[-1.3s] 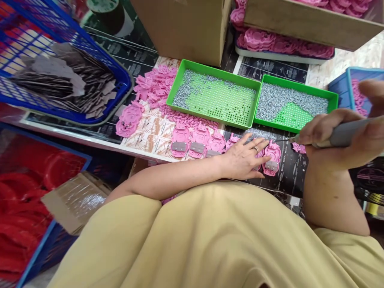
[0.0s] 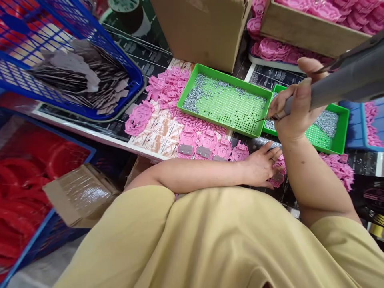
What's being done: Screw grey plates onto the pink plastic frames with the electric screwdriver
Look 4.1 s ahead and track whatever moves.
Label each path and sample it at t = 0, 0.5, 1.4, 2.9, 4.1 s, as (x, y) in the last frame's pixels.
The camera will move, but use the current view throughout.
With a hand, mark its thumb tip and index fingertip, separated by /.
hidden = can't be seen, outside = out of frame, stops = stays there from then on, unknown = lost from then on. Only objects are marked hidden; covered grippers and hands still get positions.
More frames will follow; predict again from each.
grey electric screwdriver: (339, 84) (337, 85) (377, 148) hidden hidden
pink plastic frame with grey plate: (187, 145) (187, 145) (187, 145) (195, 147) hidden
pink plastic frame with grey plate: (278, 171) (278, 171) (278, 171) (278, 171) (182, 162)
left hand: (274, 187)/(281, 166) (273, 187)/(281, 166) (272, 186)/(281, 166) (218, 174)/(227, 155) (153, 187)/(162, 180)
right hand: (301, 82)/(301, 70) (300, 81)/(298, 72) outside unknown

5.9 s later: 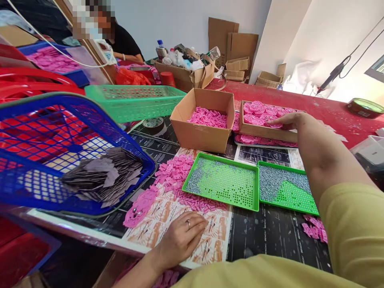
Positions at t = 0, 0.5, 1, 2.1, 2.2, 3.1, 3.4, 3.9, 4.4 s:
pink plastic character frame: hidden hidden (277, 215) (258, 259) (262, 261) (262, 264) (259, 265) (242, 261) (230, 253)
pink plastic character frame: hidden hidden (278, 215) (258, 257) (262, 258) (261, 263) (259, 265) (241, 261) (229, 254)
pink plastic character frame: hidden hidden (279, 216) (258, 257) (262, 258) (261, 263) (261, 265) (258, 258) (257, 258)
pink plastic character frame: hidden hidden (277, 212) (260, 257) (264, 259) (287, 261) (294, 262) (281, 261) (281, 253)
pink plastic character frame: (274, 118) (274, 147) (276, 209) (261, 256) (265, 257) (288, 258) (294, 258) (287, 257) (306, 262)
left hand: (201, 227)/(209, 225) (202, 227)/(210, 226) (211, 242)/(218, 236) (260, 287)/(254, 237) outside/(254, 236) (255, 276)/(263, 239) (245, 259)/(263, 253) (239, 248)/(249, 252) (226, 243)/(239, 246)

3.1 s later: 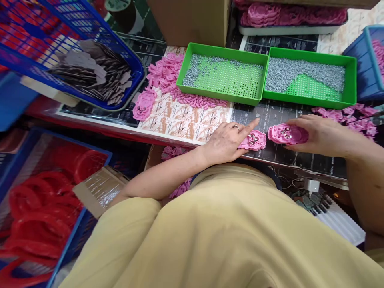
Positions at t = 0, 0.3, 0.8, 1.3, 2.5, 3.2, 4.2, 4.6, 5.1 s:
pink plastic character frame: (252, 141) (250, 144) (233, 139) (224, 138) (229, 131) (206, 136) (212, 132) (212, 133) (210, 134)
pink plastic character frame: (252, 142) (251, 146) (234, 140) (225, 139) (232, 132) (228, 132) stops
pink plastic character frame: (277, 140) (284, 142) (277, 139) (293, 146) (290, 143) stops
left hand: (246, 150)/(256, 121) (238, 140)/(255, 137) (231, 127)/(242, 133) (220, 128)/(233, 135) (240, 142)/(242, 105) (214, 149)/(216, 117) (217, 144)/(221, 112) (216, 148)/(219, 118) (217, 149)/(215, 120)

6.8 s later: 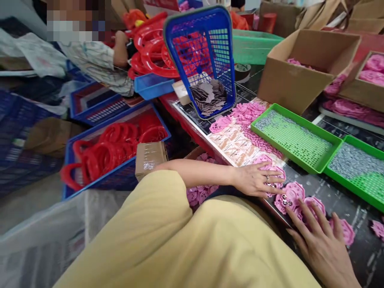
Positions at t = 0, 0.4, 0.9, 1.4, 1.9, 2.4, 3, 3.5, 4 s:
small grey plate: hidden hidden hidden (231, 89) (270, 159) (262, 163) (262, 176) (244, 166) (263, 180)
left hand: (268, 197)/(282, 194) (247, 132)/(255, 131) (238, 82)/(230, 81) (229, 83)/(232, 87) (274, 154)/(273, 156) (262, 167)/(272, 162) (267, 181)/(254, 185) (248, 171)/(254, 165) (271, 185)/(274, 182)
right hand: (292, 225)/(288, 207) (318, 233)/(322, 211) (324, 225)/(328, 203) (314, 197)/(310, 179) (270, 158)/(271, 149) (276, 167)/(281, 151) (265, 181)/(263, 172) (261, 172)/(262, 170) (296, 179)/(298, 175)

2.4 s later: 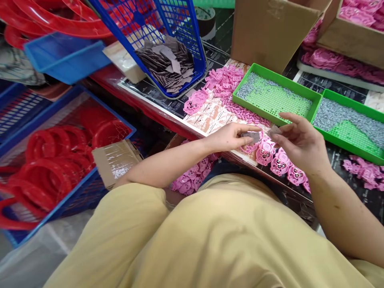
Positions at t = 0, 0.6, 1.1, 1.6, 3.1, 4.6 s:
small grey plate: (252, 137) (255, 150) (234, 144) (255, 153) hidden (249, 143)
small grey plate: hidden hidden hidden hidden (274, 161) (265, 153)
small grey plate: hidden hidden hidden (293, 137) (286, 167) (282, 164)
left hand: (254, 141)/(263, 133) (264, 155)/(250, 162) (242, 149)/(244, 140) (266, 156)/(267, 152) (275, 163)/(279, 143) (202, 60)/(190, 43)
right hand: (270, 137)/(272, 119) (261, 155)/(257, 147) (252, 146)/(253, 144) (291, 144)/(291, 140) (284, 172)/(286, 162) (300, 180)/(304, 176)

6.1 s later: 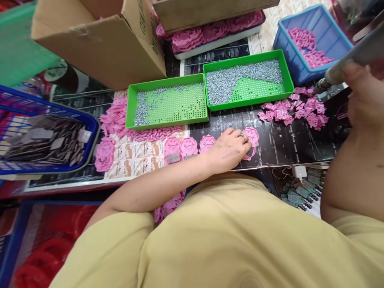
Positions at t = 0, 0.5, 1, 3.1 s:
pink plastic character frame: (250, 142) (248, 123) stops
small grey plate: (248, 151) (249, 130) stops
left hand: (248, 154)/(245, 147) (249, 136)/(246, 127) (246, 132)/(244, 127) (247, 130)/(244, 128)

